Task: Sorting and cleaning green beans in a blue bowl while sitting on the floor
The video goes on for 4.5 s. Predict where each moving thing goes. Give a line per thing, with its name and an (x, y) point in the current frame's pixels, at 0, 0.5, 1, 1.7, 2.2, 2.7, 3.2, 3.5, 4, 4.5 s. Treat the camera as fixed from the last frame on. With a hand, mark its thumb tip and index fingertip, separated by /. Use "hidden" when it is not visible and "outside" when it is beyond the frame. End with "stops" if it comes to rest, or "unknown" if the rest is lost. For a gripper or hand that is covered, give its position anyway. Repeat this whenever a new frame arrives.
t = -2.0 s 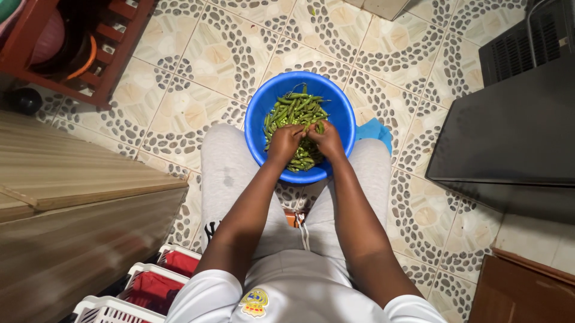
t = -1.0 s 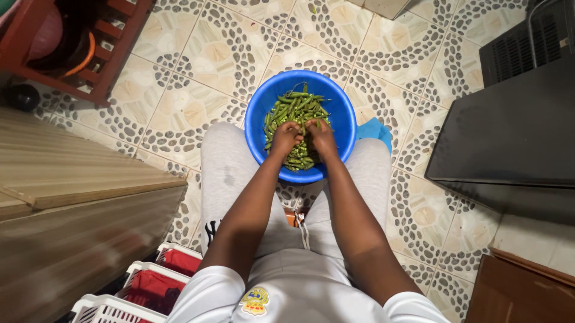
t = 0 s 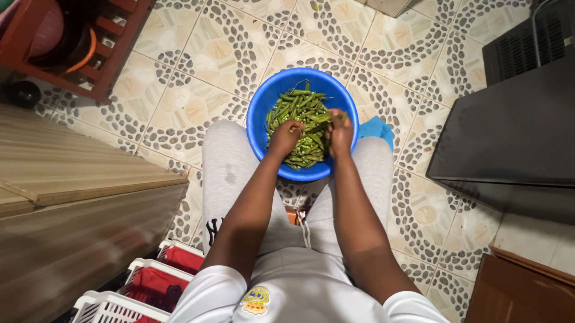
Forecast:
handful of green pods: (331, 119) (327, 124) (314, 129) (325, 123) (317, 125) (323, 124) (327, 123) (327, 123) (318, 127) (331, 123)
green pod: hidden (297, 126) (303, 125) (307, 127) (304, 123) (307, 121) hidden hidden hidden hidden
left hand: (299, 128)/(304, 125) (300, 124)/(300, 120) (306, 121)/(300, 116) (309, 126)/(304, 120) (302, 124)/(302, 113) (307, 119)/(306, 115) (299, 127)/(299, 124) (302, 125)/(298, 110) (303, 118)/(305, 117) (304, 136)/(303, 133)
right hand: (336, 109)/(330, 112) (315, 124)/(315, 119) (299, 132)/(303, 127) (315, 122)/(314, 127) (306, 119)/(306, 116) (309, 119)/(312, 123) (315, 122)/(315, 116) (310, 121)/(316, 122) (304, 129)/(307, 122) (321, 121)/(320, 118)

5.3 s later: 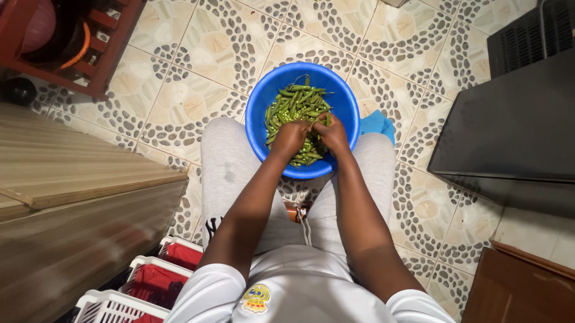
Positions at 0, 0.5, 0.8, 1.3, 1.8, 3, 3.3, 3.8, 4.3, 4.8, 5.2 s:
handful of green pods: (327, 119) (327, 119) (320, 121) (319, 121) (313, 125) (328, 121) (324, 120) (320, 121) (323, 119) (321, 121) (329, 120)
green pod: (314, 124) (311, 127) (304, 126) (304, 121) (299, 123) hidden hidden hidden hidden hidden hidden
left hand: (307, 127)/(313, 124) (308, 125)/(309, 123) (302, 118)/(302, 122) (301, 123)/(304, 116) (300, 115)/(298, 118) (292, 118)/(288, 113) (306, 122)/(305, 118) (305, 128)/(311, 123) (305, 120)/(307, 121) (304, 115)/(305, 117) (316, 127)/(309, 112)
right hand: (317, 123)/(318, 120) (317, 122)/(318, 122) (309, 121)/(306, 120) (307, 115)/(308, 126) (299, 125)/(301, 122) (317, 111)/(315, 123) (308, 118)/(312, 113) (310, 123)/(318, 121) (313, 120)/(313, 120) (307, 118)/(308, 120) (319, 113)/(319, 117)

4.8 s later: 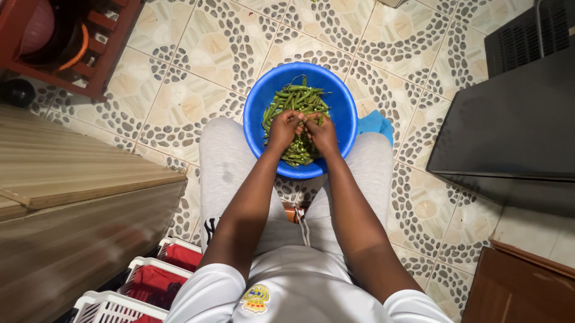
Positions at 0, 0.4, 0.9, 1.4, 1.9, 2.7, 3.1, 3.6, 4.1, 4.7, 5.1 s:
handful of green pods: (319, 120) (327, 119) (325, 119) (327, 118) (323, 119) (316, 121) (325, 118) (332, 122) (327, 129) (338, 118) (327, 117)
left hand: (302, 114)/(303, 116) (314, 127)/(307, 111) (296, 115)/(292, 112) (309, 121)/(308, 114) (305, 126)/(308, 123) (296, 119)/(298, 119) (307, 122)/(308, 124) (301, 129)/(306, 124) (298, 120)/(305, 115) (312, 118)/(310, 110) (309, 116)/(310, 110)
right hand: (305, 118)/(306, 119) (317, 112)/(317, 116) (311, 114)/(312, 115) (311, 115)/(315, 111) (312, 121)/(315, 121) (304, 120)/(304, 127) (312, 112)/(315, 114) (324, 109)/(329, 111) (327, 111)/(328, 114) (327, 112)/(330, 106) (313, 113)/(317, 110)

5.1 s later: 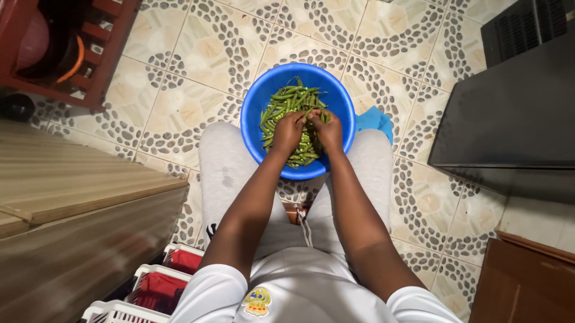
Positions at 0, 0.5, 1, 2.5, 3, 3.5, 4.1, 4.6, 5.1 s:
handful of green pods: (323, 118) (322, 125) (319, 128) (323, 125) (336, 130) (333, 125) (324, 125) (321, 126) (319, 128)
green pod: (306, 116) (309, 124) (306, 130) (308, 127) hidden hidden hidden hidden hidden
left hand: (306, 117)/(306, 111) (306, 130)/(309, 121) (304, 134)/(307, 134) (304, 126)/(308, 122) (295, 130)/(299, 124) (300, 132)/(303, 131) (308, 129)/(309, 124) (308, 132)/(311, 127) (303, 128)/(301, 127)
right hand: (310, 114)/(313, 111) (311, 120)/(314, 123) (311, 127)/(315, 130) (307, 121)/(309, 120) (338, 110)/(336, 116) (324, 122)/(325, 120) (313, 124)/(313, 123) (314, 128)/(317, 128) (311, 129)/(309, 137)

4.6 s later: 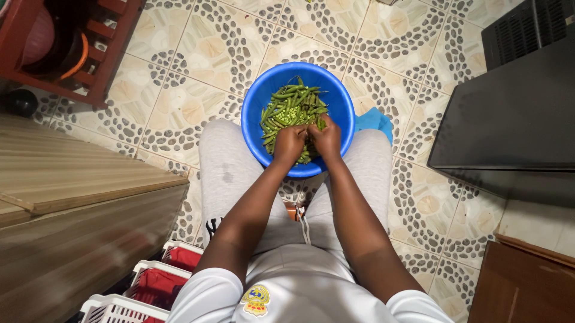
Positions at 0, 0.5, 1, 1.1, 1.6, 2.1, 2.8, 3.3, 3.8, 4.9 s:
left hand: (306, 129)/(310, 125) (302, 126)/(300, 125) (292, 123)/(290, 119) (292, 124)/(292, 119) (293, 122)/(297, 121) (290, 125)/(290, 115) (308, 126)/(313, 127) (307, 130)/(310, 132) (296, 120)/(301, 122) (305, 126)/(303, 129)
right hand: (313, 126)/(315, 126) (310, 127)/(307, 135) (304, 133)/(305, 132) (304, 133)/(302, 126) (297, 129)/(302, 120) (317, 115)/(318, 116) (313, 121)/(315, 123) (314, 126)/(314, 131) (312, 128)/(311, 131) (310, 125)/(309, 119)

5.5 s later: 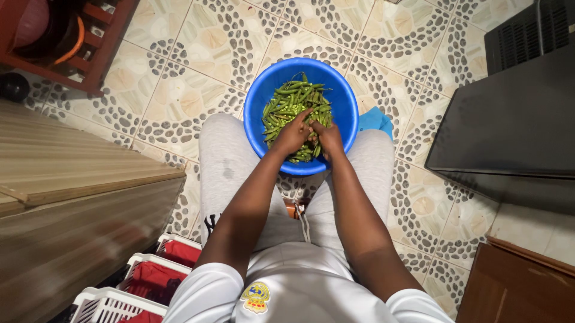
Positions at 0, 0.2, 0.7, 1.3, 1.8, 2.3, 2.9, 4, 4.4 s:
left hand: (309, 129)/(311, 109) (290, 115)/(292, 107) (281, 124)/(283, 119) (309, 122)/(307, 118) (310, 122)/(308, 118) (307, 112)/(302, 116) (307, 113)/(308, 108) (305, 119)/(299, 109) (300, 108)/(299, 107)

